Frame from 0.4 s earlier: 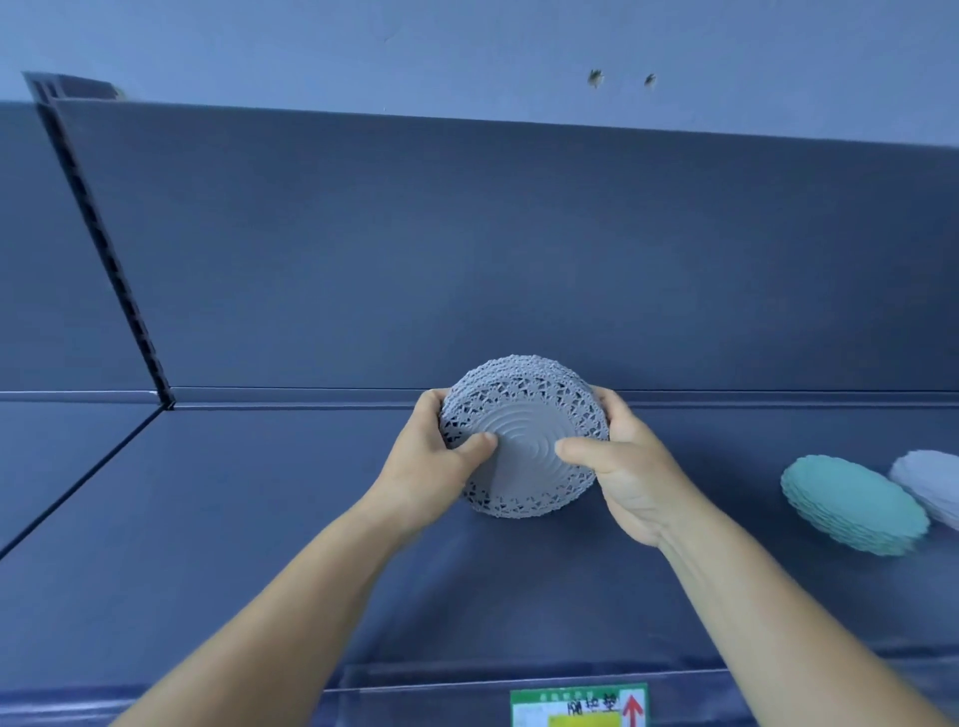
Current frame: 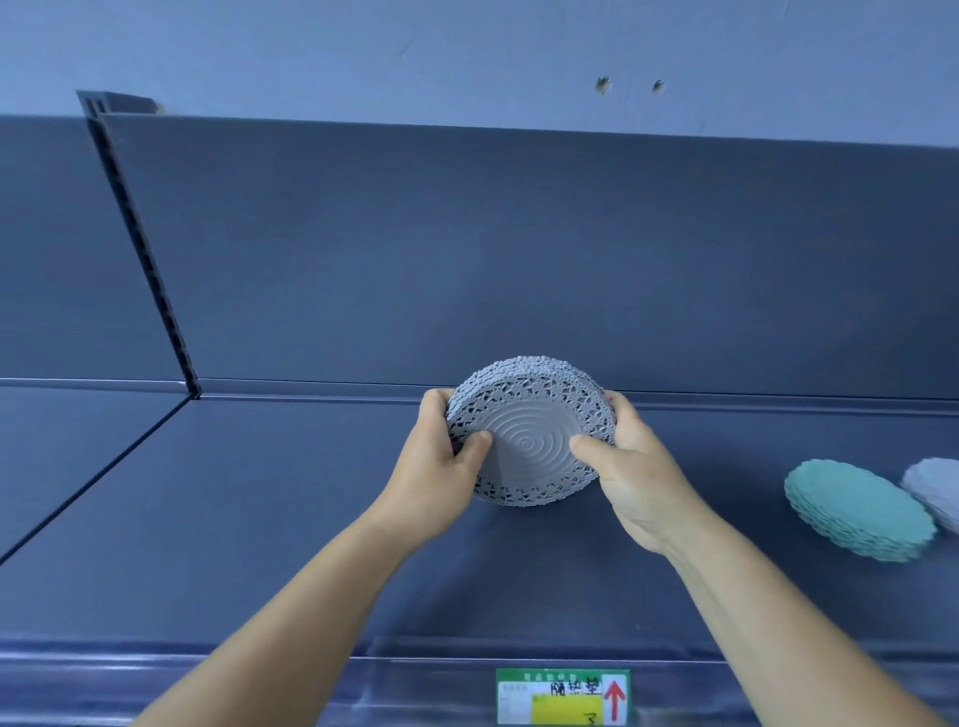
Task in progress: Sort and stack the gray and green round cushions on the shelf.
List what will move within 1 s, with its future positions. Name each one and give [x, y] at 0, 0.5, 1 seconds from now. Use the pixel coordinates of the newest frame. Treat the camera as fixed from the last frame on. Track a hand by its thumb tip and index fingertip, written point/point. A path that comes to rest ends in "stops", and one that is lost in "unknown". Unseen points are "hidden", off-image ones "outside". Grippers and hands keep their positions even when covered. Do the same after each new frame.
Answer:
stack of gray round lace-edged cushions: [530, 433] [555, 463] [554, 503]
left hand: [481, 427]/[476, 407] [507, 434]/[498, 428] [513, 475]/[480, 494]
right hand: [570, 443]/[562, 393] [604, 447]/[603, 423] [596, 471]/[612, 440]

